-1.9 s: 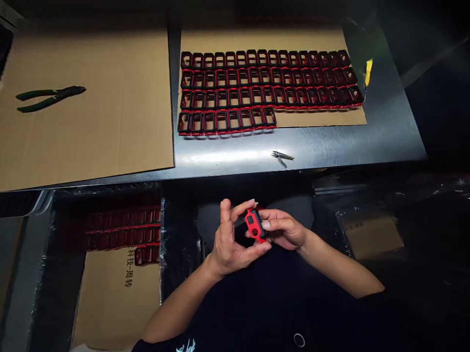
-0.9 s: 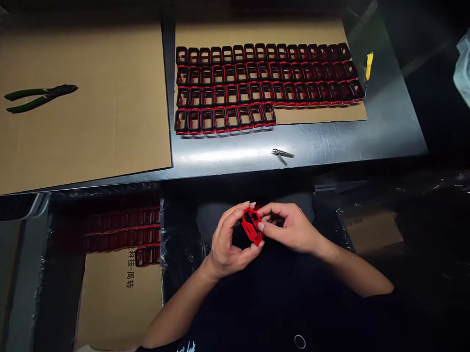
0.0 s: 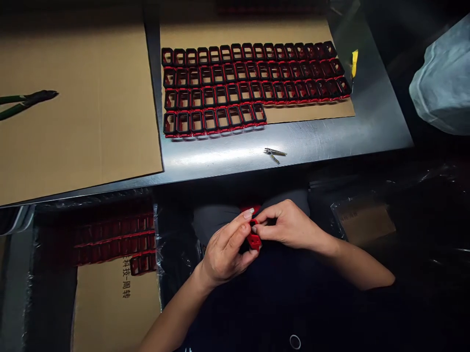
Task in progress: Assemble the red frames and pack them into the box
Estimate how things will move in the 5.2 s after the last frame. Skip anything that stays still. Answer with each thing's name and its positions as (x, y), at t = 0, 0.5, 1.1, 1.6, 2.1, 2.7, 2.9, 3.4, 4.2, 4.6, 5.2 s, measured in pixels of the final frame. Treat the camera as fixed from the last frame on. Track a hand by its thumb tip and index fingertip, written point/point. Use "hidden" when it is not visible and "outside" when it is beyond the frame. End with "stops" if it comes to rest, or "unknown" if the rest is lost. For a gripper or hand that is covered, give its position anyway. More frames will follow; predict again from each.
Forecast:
red and black plastic frame: (253, 234) (253, 236) (248, 229) (246, 227) (242, 225) (243, 221) (233, 232) (122, 276) hidden hidden (126, 267)
red and black plastic frame: (259, 113) (259, 113) (259, 113) (259, 113) (259, 113) (259, 113) (259, 113) (259, 113) (257, 116) (256, 116) (251, 214)
red and black plastic frame: (247, 115) (247, 115) (247, 115) (247, 115) (247, 115) (247, 115) (247, 115) (247, 115) (247, 115) (248, 113) (235, 216)
left hand: (255, 241)/(251, 225) (257, 244)/(249, 222) (256, 246)/(236, 209) (255, 246)/(233, 209) (250, 246)/(231, 208) (241, 237)/(234, 212) (226, 245)/(223, 230) (122, 264)/(115, 266) (242, 216)/(245, 205) (242, 199)/(239, 189) (245, 209)/(248, 199)
right hand: (253, 229)/(250, 234) (258, 231)/(250, 236) (264, 224)/(253, 217) (257, 233)/(248, 231) (252, 248)/(237, 231) (253, 234)/(244, 220) (241, 237)/(231, 227) (256, 206)/(256, 200) (255, 130)/(248, 120) (258, 131)/(254, 129) (251, 241)/(246, 191)

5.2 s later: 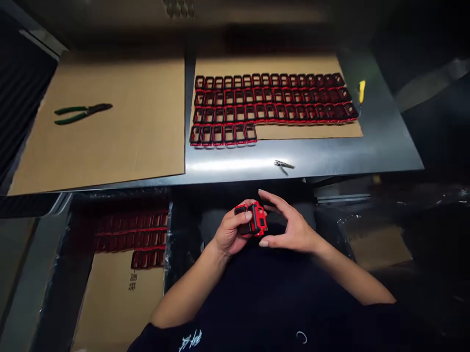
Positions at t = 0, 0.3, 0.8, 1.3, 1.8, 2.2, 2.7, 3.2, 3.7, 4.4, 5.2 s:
red and black plastic frame: (258, 219) (257, 225) (258, 227) (259, 230) (260, 234) (260, 234) (259, 228) (260, 230) (251, 224) (253, 227) (255, 227)
red and black plastic frame: (243, 219) (236, 220) (237, 230) (239, 233) (242, 236) (241, 237) (241, 238) (238, 235) (235, 232) (238, 235) (244, 242)
left hand: (253, 214)/(255, 205) (250, 222)/(252, 212) (252, 232)/(249, 223) (256, 240)/(249, 228) (255, 243)/(252, 230) (254, 243)/(252, 230) (252, 240)/(255, 232) (248, 236)/(256, 233) (255, 233)/(245, 214) (259, 242)/(241, 208) (254, 238)/(238, 235)
right hand: (257, 244)/(255, 198) (258, 241)/(245, 205) (258, 241)/(244, 206) (262, 244)/(246, 209) (269, 216)/(261, 229) (266, 218)/(264, 237) (266, 232)/(260, 239) (262, 246)/(261, 241) (256, 243)/(252, 242) (259, 241)/(255, 245) (255, 238)/(251, 228)

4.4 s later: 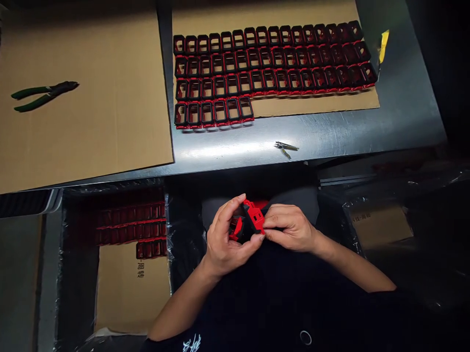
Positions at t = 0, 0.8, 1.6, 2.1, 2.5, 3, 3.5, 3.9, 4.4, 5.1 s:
red and black plastic frame: (253, 218) (256, 218) (260, 224) (261, 225) (263, 220) (253, 226) (250, 223) (250, 221) (259, 221) (258, 228)
red and black plastic frame: (236, 228) (244, 236) (242, 241) (245, 231) (252, 231) (239, 233) (237, 228) (237, 229) (243, 230) (240, 236)
left hand: (260, 232)/(239, 198) (255, 228)/(235, 232) (261, 239)/(227, 224) (274, 250)/(236, 197) (266, 236)/(260, 198) (266, 247)/(244, 204) (264, 249)/(243, 202) (262, 234)/(243, 201) (263, 236)/(250, 201) (261, 241)/(235, 211)
right hand: (260, 231)/(257, 236) (256, 229)/(252, 219) (265, 227)/(255, 215) (265, 220)/(254, 220) (256, 224)/(264, 219) (262, 228)/(257, 223) (257, 229)/(256, 225) (258, 221)/(256, 213) (263, 222)/(256, 214) (263, 221)/(251, 212)

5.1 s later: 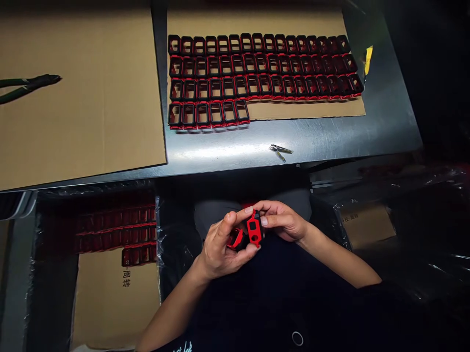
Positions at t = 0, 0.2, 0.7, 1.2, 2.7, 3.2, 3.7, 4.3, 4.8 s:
red and black plastic frame: (254, 230) (251, 231) (253, 229) (261, 228) (257, 215) (255, 218) (258, 220) (253, 223) (258, 223)
red and black plastic frame: (236, 239) (234, 238) (236, 236) (241, 233) (238, 225) (238, 229) (242, 231) (239, 232) (243, 232)
left hand: (256, 243)/(232, 213) (255, 246)/(227, 211) (259, 249)/(234, 207) (263, 246)/(245, 201) (263, 226)/(248, 201) (255, 228)/(249, 198) (253, 231)/(254, 203) (258, 237)/(254, 208) (255, 235)/(258, 205)
right hand: (259, 223)/(247, 214) (260, 228)/(247, 216) (262, 227)/(252, 216) (267, 228)/(256, 218) (249, 230)/(251, 229) (252, 233)/(251, 235) (255, 234)/(252, 233) (260, 235)/(258, 232) (262, 235)/(259, 233)

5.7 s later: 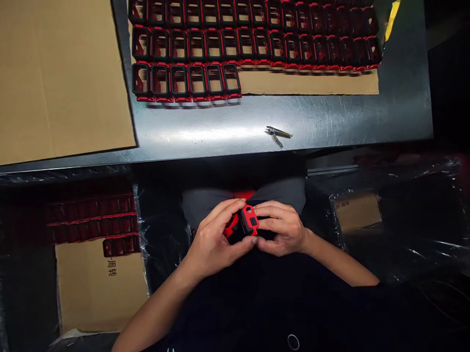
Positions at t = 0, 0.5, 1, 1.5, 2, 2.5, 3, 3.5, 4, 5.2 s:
red and black plastic frame: (249, 221) (247, 223) (151, 250) (69, 275) (85, 259) stops
red and black plastic frame: (232, 228) (230, 229) (148, 250) (72, 269) (247, 207) (241, 215) (243, 219) (244, 219) (247, 217) (248, 210)
right hand: (254, 237)/(250, 229) (254, 238)/(250, 231) (242, 225)/(236, 227) (240, 222)/(232, 222) (242, 229)/(246, 216) (241, 237)/(243, 222) (241, 243)/(243, 225) (242, 242)/(245, 227) (244, 237)/(247, 224) (253, 231)/(250, 227)

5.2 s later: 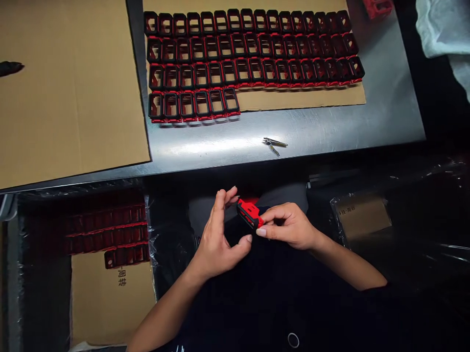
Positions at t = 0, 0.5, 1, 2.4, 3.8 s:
red and black plastic frame: (250, 214) (245, 217) (246, 218) (246, 226) (243, 227)
left hand: (249, 234)/(225, 190) (255, 232)/(241, 195) (254, 229)/(221, 196) (255, 232)/(210, 227) (252, 244)/(237, 207)
right hand: (254, 234)/(252, 231) (251, 232)/(249, 235) (259, 223)/(250, 225) (251, 226)/(243, 215) (250, 225)/(242, 223)

